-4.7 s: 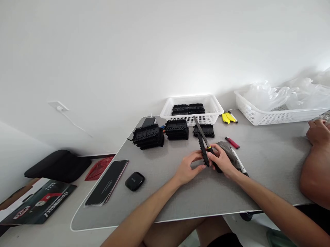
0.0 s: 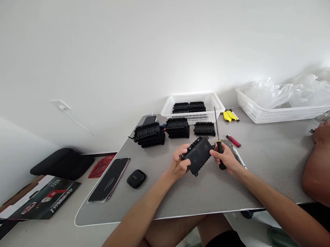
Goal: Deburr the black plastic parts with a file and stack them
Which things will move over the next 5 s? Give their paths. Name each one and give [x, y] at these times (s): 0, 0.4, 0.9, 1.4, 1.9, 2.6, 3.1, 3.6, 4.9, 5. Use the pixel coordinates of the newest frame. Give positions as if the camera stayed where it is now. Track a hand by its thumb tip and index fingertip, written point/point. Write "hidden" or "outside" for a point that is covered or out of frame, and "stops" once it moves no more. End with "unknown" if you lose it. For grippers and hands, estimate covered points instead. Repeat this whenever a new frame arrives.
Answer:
black plastic tray part: [198, 155] [203, 151] [192, 144] [184, 142] stops
metal file with yellow-black handle: [219, 139] [227, 135] [224, 134] [205, 152] [206, 152] [206, 152] [207, 152] [206, 153] [244, 126] [248, 132]
left hand: [190, 159]/[188, 162] [191, 154]/[196, 145] [188, 146]/[183, 141] [178, 142]/[175, 139] [179, 142]/[176, 140] [179, 143]/[177, 141] [178, 143]/[176, 140] [179, 143]/[176, 141] [176, 139]/[174, 135] [177, 139]/[175, 136]
right hand: [210, 152]/[216, 149] [216, 146]/[222, 144] [218, 141]/[220, 145] [211, 155]/[218, 162] [213, 153]/[219, 161] [212, 153]/[220, 160] [212, 153]/[220, 161] [213, 153]/[220, 160] [245, 134]/[248, 133] [248, 137]/[250, 139]

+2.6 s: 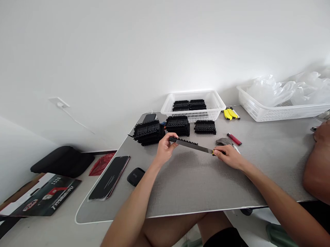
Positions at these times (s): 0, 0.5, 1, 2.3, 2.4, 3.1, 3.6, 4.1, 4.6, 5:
black plastic tray part: [184, 141] [182, 140] [184, 141] [182, 140] [183, 140] [184, 141] [192, 139] [198, 139] [196, 143] [195, 152]
metal file with yellow-black handle: [207, 150] [208, 150] [207, 151] [245, 124] [249, 130] [249, 140] stops
left hand: [179, 141]/[177, 138] [179, 141]/[176, 138] [180, 141]/[176, 139] [177, 137]/[175, 133] [177, 137]/[175, 133] [178, 137]/[175, 134] [186, 146]/[186, 146] [183, 142]/[185, 137] [187, 142]/[188, 140] [183, 137]/[187, 140]
right hand: [213, 152]/[220, 158] [213, 151]/[220, 159] [213, 151]/[221, 158] [246, 132]/[249, 131] [249, 136]/[251, 137] [249, 143]/[252, 143] [212, 135]/[208, 135] [208, 138]/[210, 133] [208, 136]/[206, 140] [200, 148]/[204, 154]

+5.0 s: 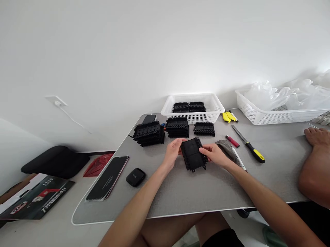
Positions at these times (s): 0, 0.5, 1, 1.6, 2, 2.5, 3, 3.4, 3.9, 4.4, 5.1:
black plastic tray part: [194, 154] [196, 144] [193, 146] [193, 142] [188, 142] [188, 142] [189, 147] [191, 148] [185, 145] [190, 149] [191, 148]
gray cloth: [227, 149] [227, 149] [227, 149] [227, 149] [227, 149] [222, 146] [211, 146] [207, 147] [199, 151] [206, 150] [213, 143]
left hand: [183, 139]/[187, 142] [193, 149]/[190, 138] [187, 144]/[188, 137] [185, 141]/[179, 139] [186, 140]/[188, 139] [187, 143]/[185, 135] [187, 143]/[188, 139] [190, 143]/[190, 141] [184, 140]/[184, 139] [190, 144]/[190, 142] [188, 142]/[190, 141]
right hand: [199, 150]/[203, 156] [202, 145]/[200, 143] [206, 140]/[205, 145] [203, 144]/[203, 143] [202, 152]/[197, 150] [223, 150]/[221, 147] [211, 141]/[206, 136] [206, 146]/[198, 139] [198, 157]/[192, 156] [209, 146]/[202, 142] [213, 141]/[208, 134]

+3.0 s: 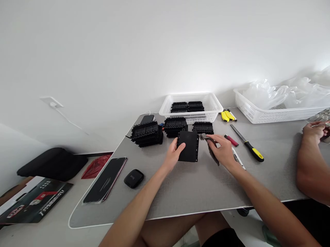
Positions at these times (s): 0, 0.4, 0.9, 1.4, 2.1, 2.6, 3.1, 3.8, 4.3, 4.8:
black plastic tray part: [188, 147] [190, 148] [184, 145] [189, 149] [190, 148] [192, 149] [194, 149] [196, 152] [184, 141] [186, 138]
gray cloth: [210, 146] [205, 147] [197, 151] [205, 150] [211, 143] [194, 154] [193, 146] [199, 139] [202, 148] [201, 160]
right hand: [210, 140]/[205, 136] [206, 145]/[197, 139] [197, 157]/[192, 156] [208, 146]/[201, 142] [213, 141]/[208, 133] [198, 158]/[190, 156] [197, 155]/[185, 153] [202, 148]/[191, 141] [207, 150]/[199, 152] [199, 147]/[194, 146]

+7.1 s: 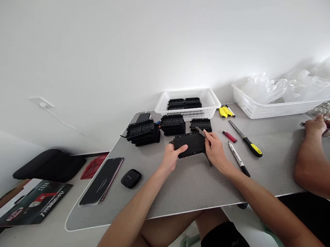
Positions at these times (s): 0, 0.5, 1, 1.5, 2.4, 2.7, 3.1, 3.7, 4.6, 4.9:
black plastic tray part: [189, 144] [187, 144] [187, 143] [186, 143] [181, 134] [186, 138] [188, 145] [179, 140] [178, 139] [173, 135]
gray cloth: [205, 141] [207, 142] [203, 141] [209, 141] [202, 148] [206, 149] [204, 141] [194, 147] [192, 148] [201, 143]
left hand: [189, 146]/[187, 145] [187, 145]/[186, 144] [187, 144]/[183, 144] [186, 144]/[183, 143] [174, 136]/[176, 134] [185, 144]/[178, 135] [190, 145]/[188, 142] [182, 140]/[180, 137] [183, 140]/[181, 137] [173, 136]/[172, 132]
right hand: [207, 140]/[202, 129] [211, 135]/[207, 127] [205, 141]/[198, 131] [213, 133]/[209, 126] [202, 141]/[196, 139] [205, 138]/[200, 137] [208, 137]/[202, 131] [197, 150]/[188, 143] [197, 151]/[187, 144] [205, 142]/[197, 138]

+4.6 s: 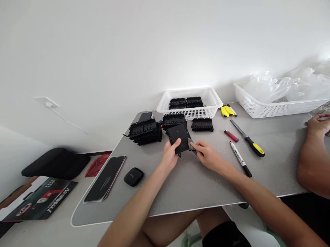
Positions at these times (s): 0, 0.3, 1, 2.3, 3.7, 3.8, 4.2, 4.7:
black plastic tray part: [179, 139] [175, 134] [192, 150] [180, 138] [187, 162] [187, 162] [183, 161] [177, 151]
gray cloth: [193, 147] [203, 142] [209, 151] [194, 145] [192, 149] [192, 149] [196, 153] [203, 148]
left hand: [184, 140]/[182, 136] [175, 135]/[174, 131] [189, 150]/[191, 153] [179, 142]/[173, 136] [188, 148]/[190, 149] [188, 148]/[189, 149] [184, 147]/[185, 145] [175, 142]/[175, 140]
right hand: [198, 150]/[189, 143] [206, 141]/[199, 138] [201, 137]/[199, 141] [198, 154]/[188, 145] [199, 150]/[187, 143] [199, 151]/[187, 144] [199, 156]/[187, 151] [207, 147]/[198, 145]

